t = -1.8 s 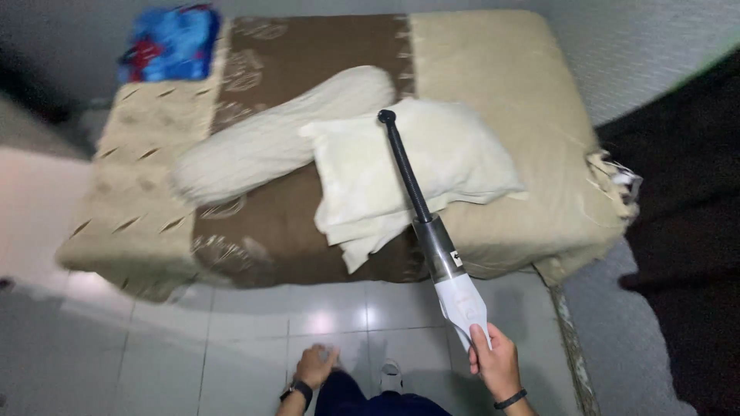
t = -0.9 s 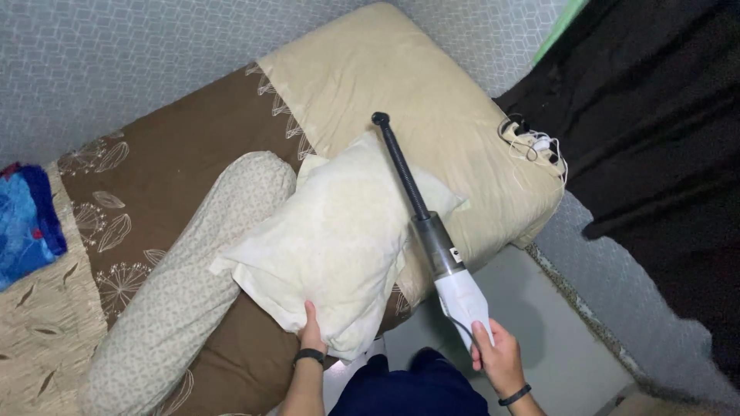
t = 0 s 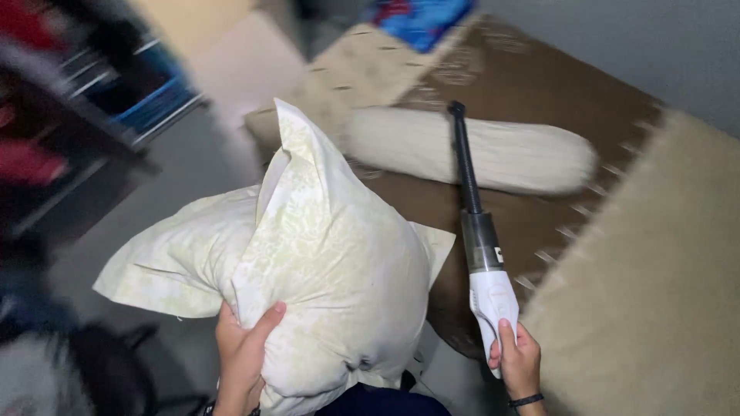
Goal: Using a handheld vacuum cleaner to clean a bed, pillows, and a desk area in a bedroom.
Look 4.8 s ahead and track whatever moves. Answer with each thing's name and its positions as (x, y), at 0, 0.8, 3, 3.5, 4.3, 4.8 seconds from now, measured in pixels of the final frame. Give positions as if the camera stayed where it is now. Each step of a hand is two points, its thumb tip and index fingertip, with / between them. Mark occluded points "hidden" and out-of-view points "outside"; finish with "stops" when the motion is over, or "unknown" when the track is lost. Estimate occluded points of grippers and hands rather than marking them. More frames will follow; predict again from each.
white and black handheld vacuum cleaner: (481, 243) (178, 279) hidden hidden (489, 309) (527, 337)
pale yellow pillows: (312, 277) outside outside outside stops
left hand: (283, 305)/(253, 283) outside outside outside (372, 302)/(374, 300) (411, 222)/(408, 215)
right hand: (504, 322)/(498, 348) (235, 320)/(242, 339) unknown

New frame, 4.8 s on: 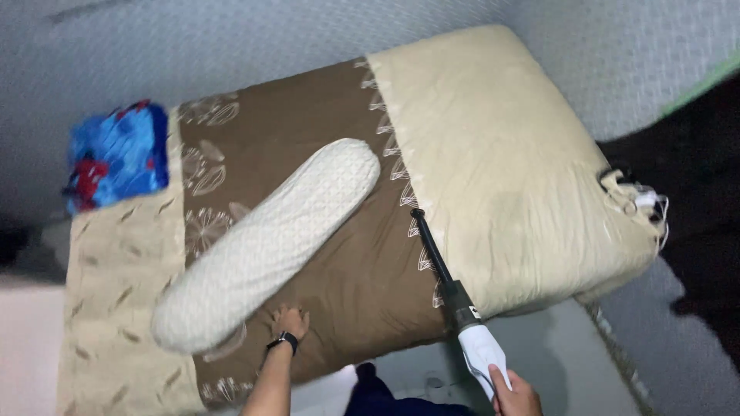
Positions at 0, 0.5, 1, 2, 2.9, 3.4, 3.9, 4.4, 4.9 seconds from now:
white and black handheld vacuum cleaner: (459, 305) (416, 314) (422, 320) outside outside outside outside outside outside
long off-white patterned bolster: (268, 245) (281, 227) (285, 237) outside hidden hidden hidden hidden hidden
left hand: (308, 312)/(301, 309) (273, 281)/(238, 242) (271, 282)/(265, 278) outside unknown
right hand: (493, 364)/(487, 388) (430, 376)/(425, 390) (432, 377)/(430, 390) outside unknown

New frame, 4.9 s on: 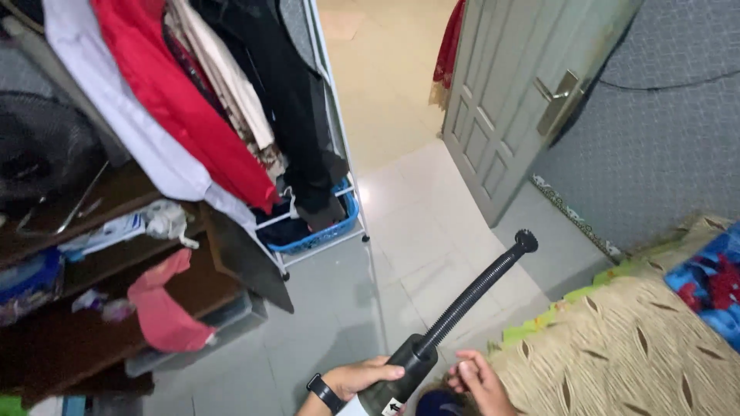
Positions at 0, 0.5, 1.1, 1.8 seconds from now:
white and black handheld vacuum cleaner: (400, 374) (396, 189) (398, 54) (369, 7)
left hand: (402, 371)/(411, 375) (405, 187)/(399, 181) (408, 54)/(395, 47) (378, 5)/(366, 7)
right hand: (463, 365)/(456, 357) (445, 214)/(444, 212) (452, 123)/(453, 127) (408, 18)/(406, 22)

